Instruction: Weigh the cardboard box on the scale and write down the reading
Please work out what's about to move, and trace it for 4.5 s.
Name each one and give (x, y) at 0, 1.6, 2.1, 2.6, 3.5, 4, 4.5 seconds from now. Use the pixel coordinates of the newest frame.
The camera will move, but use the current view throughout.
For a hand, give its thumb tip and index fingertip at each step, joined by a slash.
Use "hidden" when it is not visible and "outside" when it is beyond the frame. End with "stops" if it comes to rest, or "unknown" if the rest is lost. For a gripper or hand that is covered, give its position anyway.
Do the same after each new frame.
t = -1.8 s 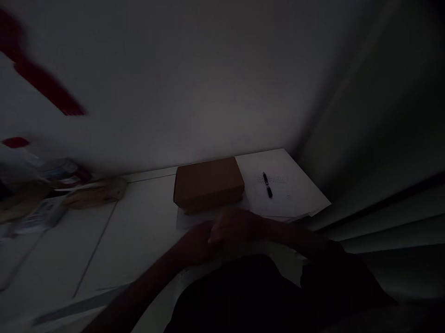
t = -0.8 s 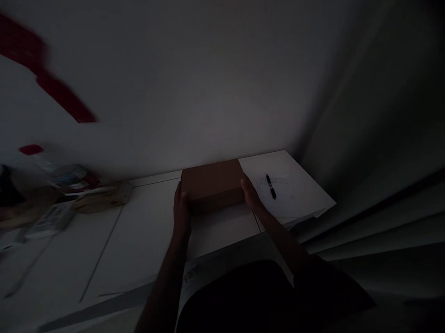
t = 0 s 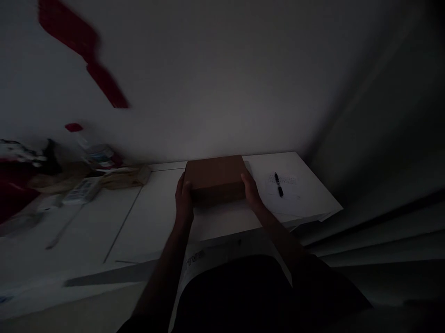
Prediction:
brown cardboard box: (216, 179) (130, 214) (130, 216) (130, 215) (205, 183) stops
black pen: (279, 185) (279, 185) (279, 185) (279, 185) (277, 179) (277, 185) (283, 177)
right hand: (242, 173)/(238, 167) (167, 195)/(170, 185) (169, 198)/(171, 187) (167, 197)/(172, 185) (272, 185)/(274, 187) (275, 181)/(275, 176) (280, 171)/(283, 168)

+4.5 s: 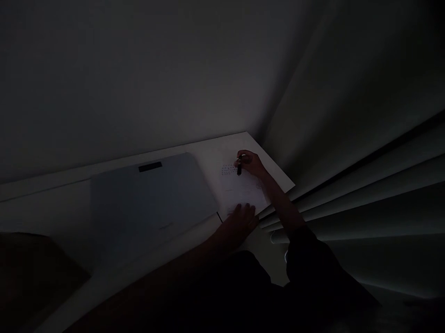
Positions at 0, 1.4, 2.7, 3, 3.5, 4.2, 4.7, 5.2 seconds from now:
black pen: (239, 166) (248, 168) (243, 171) (234, 179) (234, 180) stops
left hand: (250, 228)/(256, 216) (250, 230)/(258, 216) (251, 228)/(258, 216) (250, 229)/(258, 216) (251, 228)/(259, 217) (166, 268)/(173, 241) unknown
right hand: (235, 162)/(237, 158) (232, 166)/(238, 172) (234, 164)/(235, 162) (235, 169)/(227, 165) (234, 172)/(226, 169) (239, 164)/(231, 160) (38, 281)/(46, 233) outside

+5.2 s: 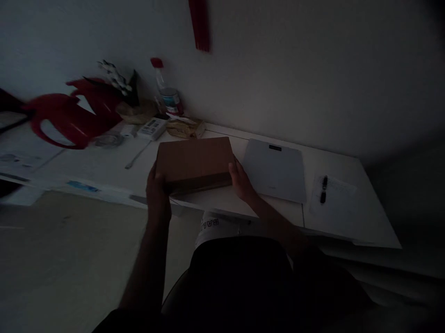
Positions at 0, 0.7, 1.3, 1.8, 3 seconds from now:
brown cardboard box: (195, 165) (201, 155) (264, 151) (276, 158) (275, 160)
left hand: (160, 174)/(157, 161) (171, 166)/(165, 144) (245, 150)/(244, 135) (262, 156)/(261, 143) (259, 159)/(251, 144)
right hand: (230, 161)/(228, 153) (252, 157)/(246, 143) (312, 162)/(306, 149) (323, 170)/(315, 160) (325, 173)/(315, 161)

